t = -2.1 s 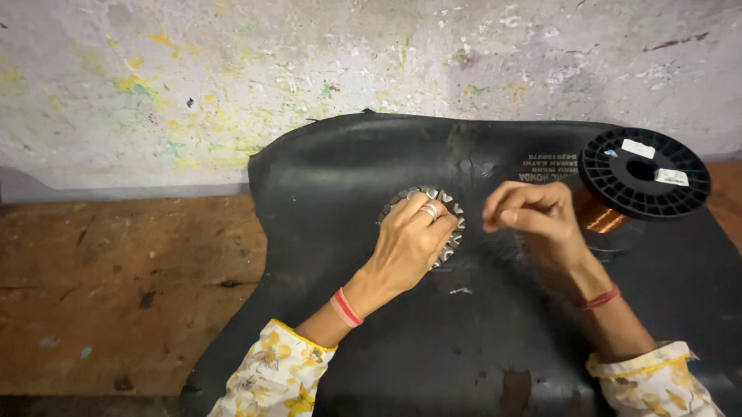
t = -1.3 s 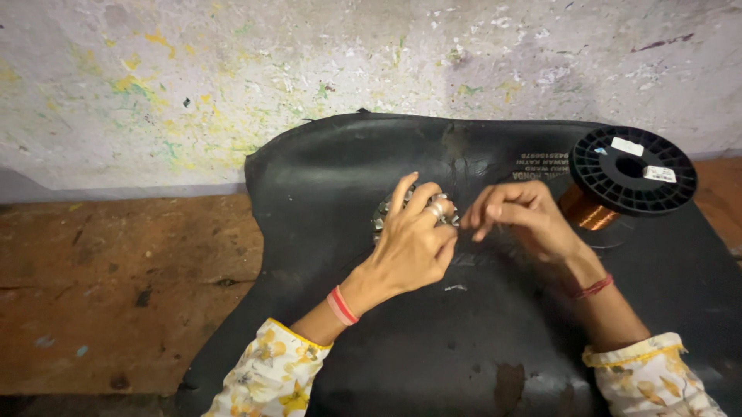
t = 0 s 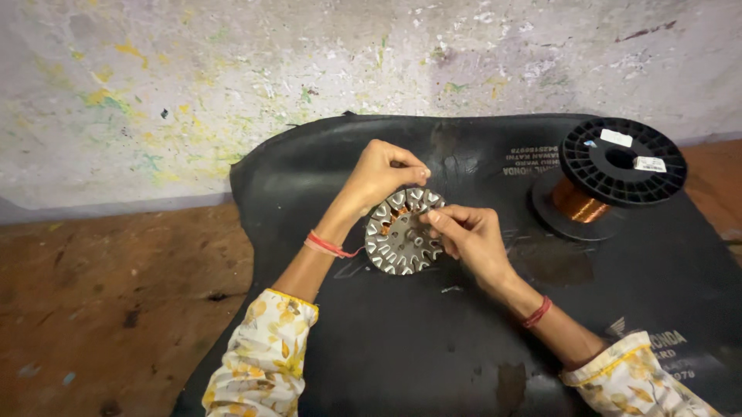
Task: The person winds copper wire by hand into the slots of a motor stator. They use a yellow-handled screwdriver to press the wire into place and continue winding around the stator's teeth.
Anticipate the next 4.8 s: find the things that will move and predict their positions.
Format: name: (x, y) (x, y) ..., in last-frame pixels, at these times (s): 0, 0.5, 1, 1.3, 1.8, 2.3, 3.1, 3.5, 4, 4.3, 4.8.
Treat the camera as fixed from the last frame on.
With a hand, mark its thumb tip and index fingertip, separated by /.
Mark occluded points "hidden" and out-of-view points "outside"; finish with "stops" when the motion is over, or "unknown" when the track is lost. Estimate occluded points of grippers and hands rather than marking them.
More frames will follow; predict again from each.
left hand: (424, 174)/(427, 171) (417, 184)/(418, 185) (402, 190)/(408, 190) (400, 190)/(407, 192) (402, 185)/(404, 184) (404, 187)/(406, 182) (393, 193)/(401, 188) (392, 195)/(399, 189) (392, 193)/(399, 187) (390, 196)/(399, 192) (407, 175)/(415, 181)
right hand: (433, 214)/(422, 221) (426, 231)/(417, 228) (439, 222)/(431, 214) (450, 211)/(452, 184) (468, 200)/(447, 197) (469, 203)/(443, 200) (467, 214)/(445, 225) (466, 214)/(444, 227) (469, 216)/(446, 232) (463, 228)/(445, 247) (453, 242)/(441, 261)

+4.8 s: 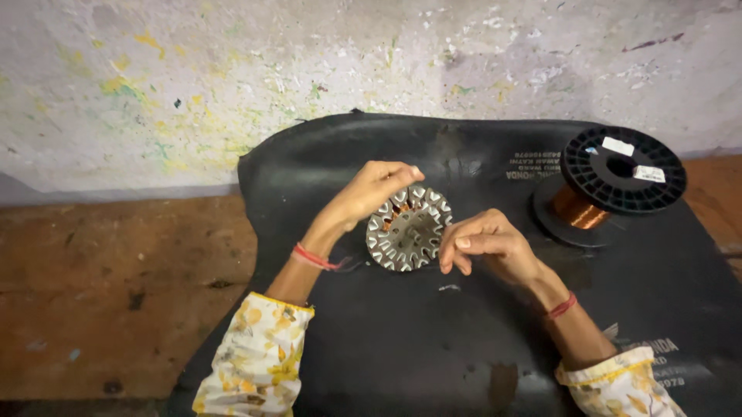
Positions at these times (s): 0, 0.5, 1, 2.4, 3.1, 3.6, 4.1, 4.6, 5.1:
round slotted metal motor stator: (409, 229) (409, 229) (412, 227) (409, 226) (409, 217) (408, 217) (408, 218) (413, 224) (419, 211)
left hand: (417, 173)/(424, 179) (415, 196)/(417, 180) (417, 228)/(414, 220) (416, 229)/(411, 229) (428, 240)/(424, 243) (430, 242)/(426, 245) (429, 242)/(423, 247) (400, 224)/(402, 201) (388, 171)/(388, 205)
right hand: (461, 243)/(448, 262) (466, 252)/(453, 270) (462, 254)/(443, 230) (428, 203)/(430, 197) (423, 208)/(428, 192) (425, 204)/(427, 195) (428, 204)/(426, 191) (458, 182)/(451, 164) (465, 177)/(439, 179)

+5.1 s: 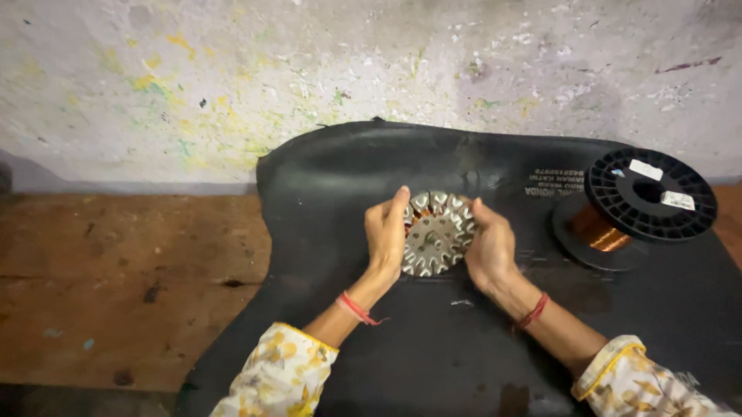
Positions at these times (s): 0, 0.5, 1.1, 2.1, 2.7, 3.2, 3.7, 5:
left hand: (404, 192)/(402, 225) (418, 189)/(423, 212) (431, 197)/(438, 187) (431, 200)/(437, 188) (431, 202)/(434, 187) (438, 211)/(437, 187) stops
right hand: (481, 202)/(454, 202) (485, 201)/(475, 187) (457, 211)/(460, 202) (456, 210)/(455, 201) (460, 212)/(458, 200) (462, 213)/(457, 200) (459, 207)/(466, 197) (457, 215)/(462, 203)

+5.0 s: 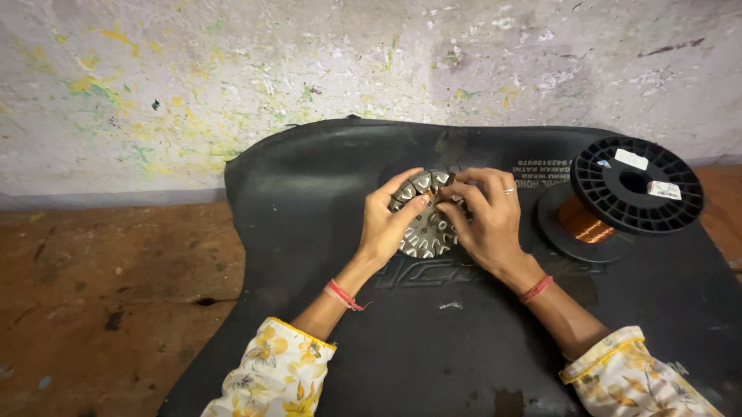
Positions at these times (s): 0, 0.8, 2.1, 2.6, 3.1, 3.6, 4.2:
left hand: (424, 200)/(423, 173) (429, 211)/(429, 188) (429, 206)/(435, 188) (427, 203)/(426, 195) (432, 218)/(434, 209) (451, 236)/(455, 228) (455, 238)/(457, 228)
right hand: (444, 203)/(449, 190) (447, 196)/(452, 187) (444, 197)/(452, 190) (442, 201)/(448, 192) (446, 202)/(450, 187) (446, 219)/(433, 204) (446, 220)/(441, 204)

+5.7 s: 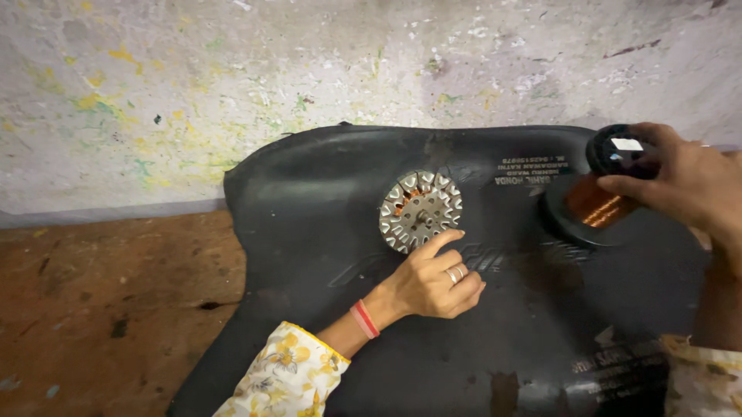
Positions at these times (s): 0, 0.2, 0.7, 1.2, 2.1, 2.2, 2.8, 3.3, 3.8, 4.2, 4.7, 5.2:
black spool of copper wire: (612, 186) (614, 190) (611, 191) (645, 213) stops
left hand: (482, 281)/(461, 283) (485, 281)/(465, 282) (482, 286)/(466, 286) (478, 280)/(465, 279) (489, 276)/(494, 275) (472, 225)/(482, 217) (423, 160)/(422, 144) (428, 171)/(433, 170) (430, 198)/(429, 175) stops
right hand: (597, 183)/(643, 126) (583, 180)/(642, 128) (630, 222)/(623, 137) (566, 200)/(570, 175) (446, 267)/(435, 246) (445, 240)/(441, 229) (456, 215)/(451, 214) (443, 228)/(440, 229) (447, 233)/(447, 232) (464, 180)/(459, 179) (453, 152)/(447, 156) (432, 154)/(428, 157)

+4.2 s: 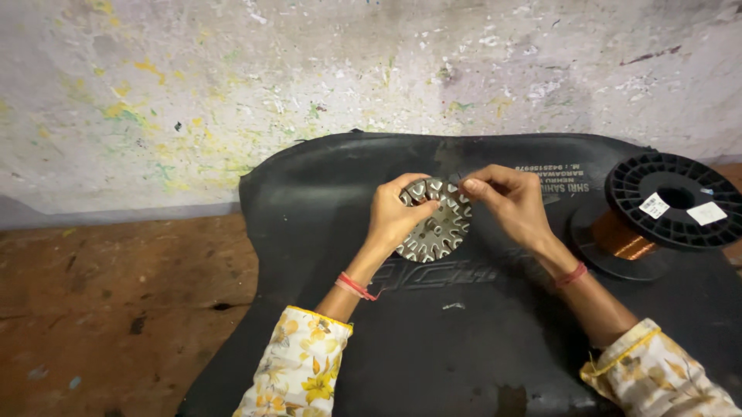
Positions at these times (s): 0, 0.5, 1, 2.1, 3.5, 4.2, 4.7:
left hand: (434, 204)/(431, 184) (436, 202)/(433, 184) (434, 201)/(432, 182) (406, 181)/(411, 184) (406, 181)/(421, 186) (405, 182)/(424, 179) (404, 180)/(418, 196)
right hand: (468, 183)/(463, 182) (458, 156)/(452, 160) (438, 158)/(435, 162) (418, 168)/(418, 167) (435, 186)/(431, 179) (450, 199)/(438, 193) (444, 196)/(433, 189)

